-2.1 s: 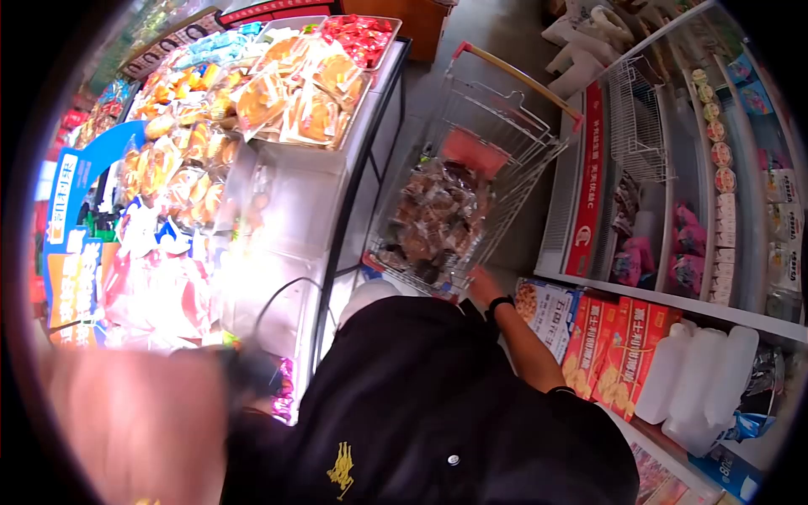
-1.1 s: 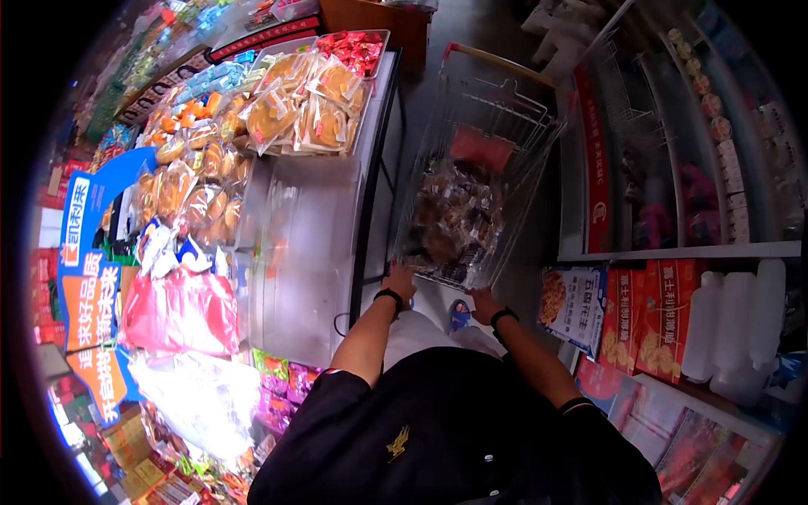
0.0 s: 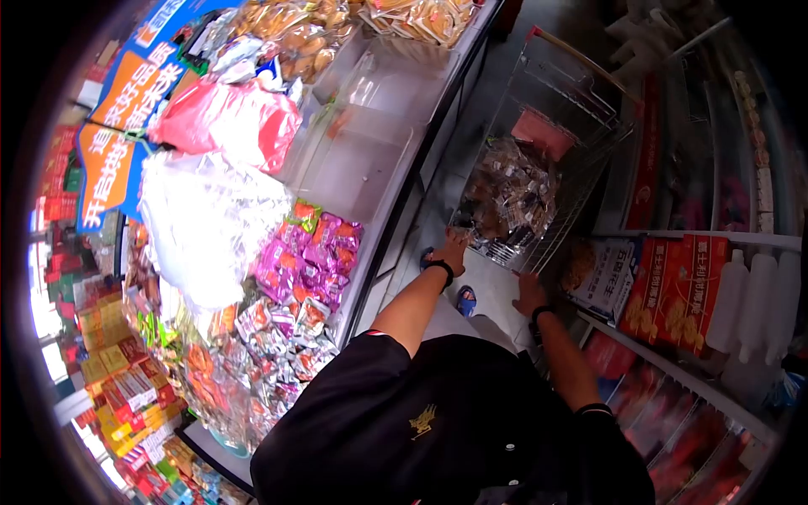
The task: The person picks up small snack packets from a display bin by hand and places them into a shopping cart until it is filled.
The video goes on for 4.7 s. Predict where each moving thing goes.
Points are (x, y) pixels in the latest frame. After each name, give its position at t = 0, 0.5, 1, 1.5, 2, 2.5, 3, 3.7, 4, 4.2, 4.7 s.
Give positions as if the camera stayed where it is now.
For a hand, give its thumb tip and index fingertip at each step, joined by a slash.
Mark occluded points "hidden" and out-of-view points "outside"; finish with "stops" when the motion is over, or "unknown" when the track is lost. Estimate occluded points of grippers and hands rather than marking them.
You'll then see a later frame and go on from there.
wire shopping cart: (530, 164) (529, 194) (524, 211) (513, 228) (508, 245) (506, 255) (501, 244) (476, 226) stops
left hand: (460, 263)/(468, 239) (450, 296)/(453, 274) (432, 328)/(434, 305) (425, 340)/(433, 318) (433, 363)/(431, 346) (422, 371)/(428, 355) (414, 355)/(419, 344) (341, 344)/(338, 336) (323, 332)/(308, 318) (321, 335)/(307, 318) (308, 345)/(293, 334)
right hand: (515, 302)/(524, 274) (504, 337)/(509, 311) (487, 351)/(493, 331) (488, 348)/(491, 341) (505, 356)/(519, 342) (518, 343)/(525, 334) (516, 337)/(519, 338) (522, 330)/(519, 334) (525, 347)/(528, 352) (518, 348)/(517, 353) (506, 347)/(504, 349)

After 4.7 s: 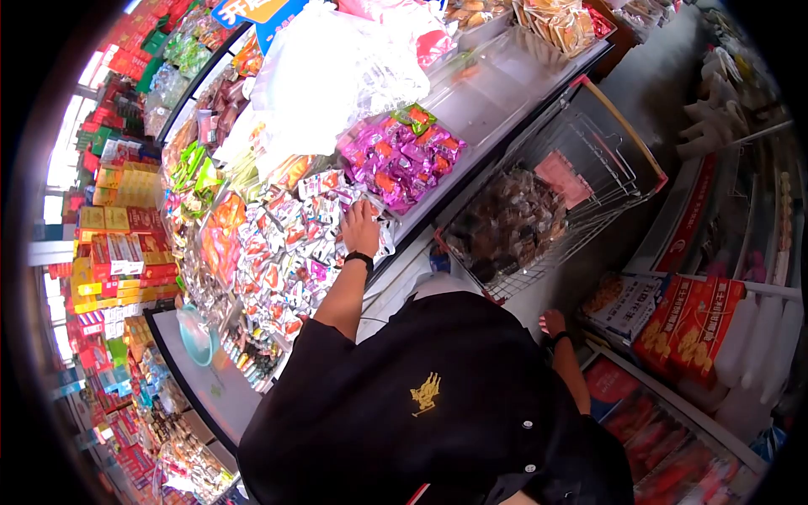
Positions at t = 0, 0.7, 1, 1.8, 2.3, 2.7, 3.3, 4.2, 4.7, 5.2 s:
left hand: (374, 223)/(367, 203) (392, 234)/(379, 202) (383, 235)/(375, 213) (395, 249)/(377, 219) (385, 249)/(376, 222) (373, 248)/(374, 227) (391, 241)/(373, 218) (388, 236)/(381, 220) (401, 264)/(399, 249) (423, 253)/(421, 239)
right hand: (544, 310)/(541, 313) (544, 317)/(542, 317) (543, 318)/(541, 317) (541, 323)/(539, 328) (544, 320)/(542, 326) (540, 332)/(543, 330) (540, 325)/(543, 323) (543, 326)/(547, 327) (537, 330)/(542, 328) (554, 296)/(556, 291)

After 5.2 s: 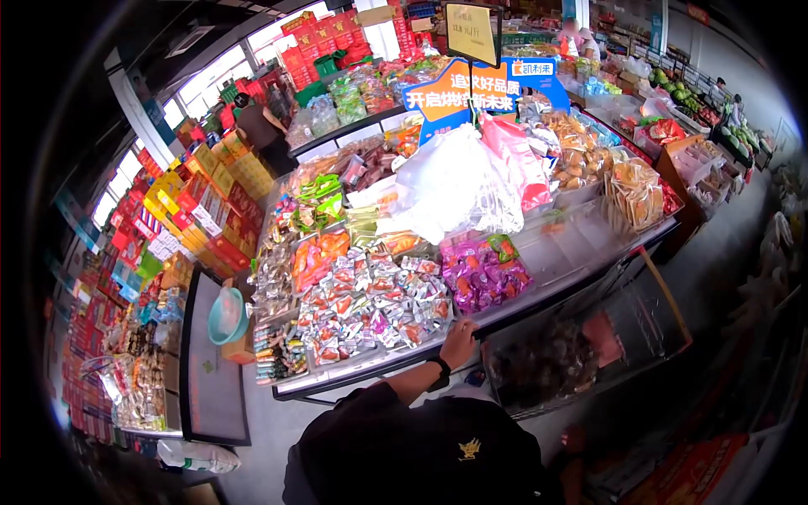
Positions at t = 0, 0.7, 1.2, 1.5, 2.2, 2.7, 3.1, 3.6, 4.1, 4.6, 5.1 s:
purple snack packets: hidden hidden (508, 265) (504, 272) (500, 268) (507, 281) (549, 346) (549, 355) stops
left hand: (472, 338)/(476, 327) (505, 289)/(506, 282) (491, 278)/(491, 269) (496, 273)/(492, 263) (492, 269)/(491, 267) (504, 279)/(507, 277) (548, 334)/(552, 334) (514, 368)/(517, 362) (501, 366)/(500, 365) (513, 314)/(515, 309) (489, 291)/(485, 268)
right hand: (560, 435)/(564, 431) (569, 300)/(570, 297) (521, 272)/(522, 271) (511, 275)/(511, 274) (507, 265)/(510, 253) (521, 286)/(528, 278) (565, 341)/(567, 338) (558, 402)/(564, 396) (547, 416)/(550, 409) (551, 386)/(551, 383) (497, 309)/(499, 310)

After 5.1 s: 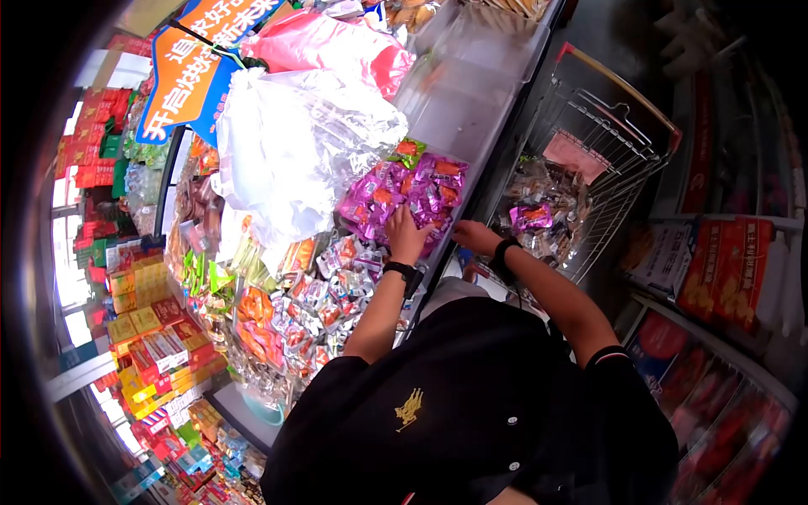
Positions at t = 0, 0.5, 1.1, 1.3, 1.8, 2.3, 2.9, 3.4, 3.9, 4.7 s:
purple snack packets: (429, 220) (439, 211) (546, 248) (558, 237) (564, 238) stops
purple snack packets: hidden hidden hidden hidden hidden hidden (435, 208) (431, 208) (500, 214) (564, 238)
left hand: (430, 225)/(404, 203) (437, 212)/(413, 201) (529, 248)/(528, 246) (531, 240)/(531, 237) (488, 253)/(490, 247) (429, 227)/(429, 222) (436, 204)/(419, 184) (432, 210)/(411, 198) (508, 236)/(492, 225) (554, 252)/(555, 242)
right hand: (455, 238)/(457, 233) (454, 215)/(454, 209) (576, 249)/(573, 248) (588, 251)/(585, 249) (564, 245)/(562, 246) (503, 233)/(503, 230) (449, 226)/(451, 226) (448, 224)/(451, 230) (515, 210)/(513, 211) (604, 258)/(601, 250)

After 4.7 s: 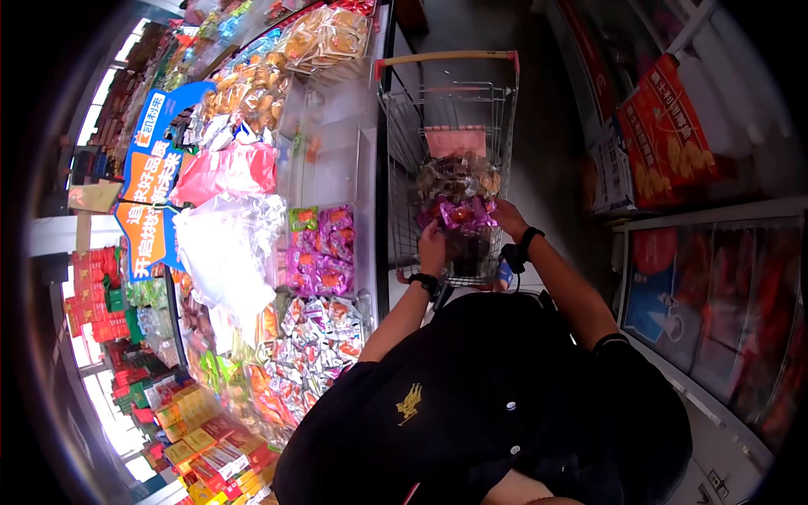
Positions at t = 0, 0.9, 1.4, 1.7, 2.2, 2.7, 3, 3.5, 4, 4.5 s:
purple snack packets: (460, 216) (428, 216) (428, 216) (428, 216) (428, 216) hidden hidden hidden hidden hidden
purple snack packets: hidden hidden (339, 273) (340, 273) (374, 250) (452, 217) (460, 206) stops
left hand: (442, 233)/(442, 224) (342, 262)/(344, 256) (312, 280)/(302, 278) (311, 280)/(300, 280) (339, 262)/(337, 258) (421, 238)/(423, 229) (432, 239)/(435, 231) (383, 255)/(385, 250) (325, 237)/(325, 230) (325, 231)/(324, 229)
right hand: (487, 211)/(483, 206) (399, 245)/(401, 241) (334, 281)/(334, 273) (331, 285)/(332, 278) (370, 241)/(370, 241) (460, 220)/(461, 214) (480, 217)/(480, 216) (445, 223)/(444, 223) (368, 223)/(365, 217) (332, 229)/(333, 215)

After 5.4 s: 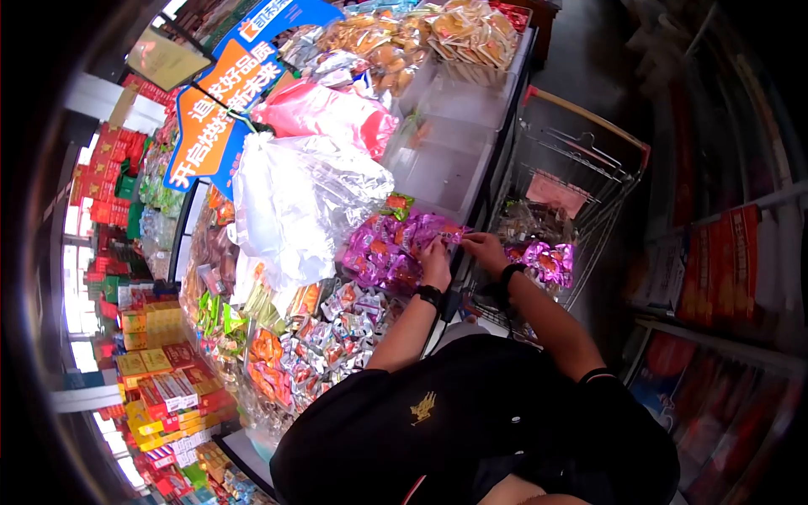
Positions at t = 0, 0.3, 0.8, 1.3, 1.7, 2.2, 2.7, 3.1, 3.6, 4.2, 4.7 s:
purple snack packets: (444, 235) (486, 240) (541, 278) (531, 252) (531, 252) (531, 252) hidden hidden hidden hidden hidden
purple snack packets: hidden hidden hidden hidden hidden (423, 241) (427, 245) (465, 275) (537, 257) (540, 251) (540, 251)
left hand: (440, 238)/(447, 235) (496, 258)/(502, 251) (551, 288)/(554, 286) (521, 261)/(524, 255) (455, 269)/(460, 265) (425, 249)/(429, 257) (421, 257)/(421, 256) (448, 286)/(449, 282) (513, 258)/(515, 252) (453, 283)/(455, 278) (395, 271)/(393, 267)
right hand: (465, 242)/(462, 239) (512, 244)/(515, 238) (580, 290)/(577, 280) (585, 271)/(586, 263) (539, 273)/(538, 265) (449, 257)/(448, 247) (439, 250)/(441, 233) (482, 270)/(483, 262) (566, 274)/(564, 265) (530, 268)/(526, 266) (433, 281)/(429, 275)

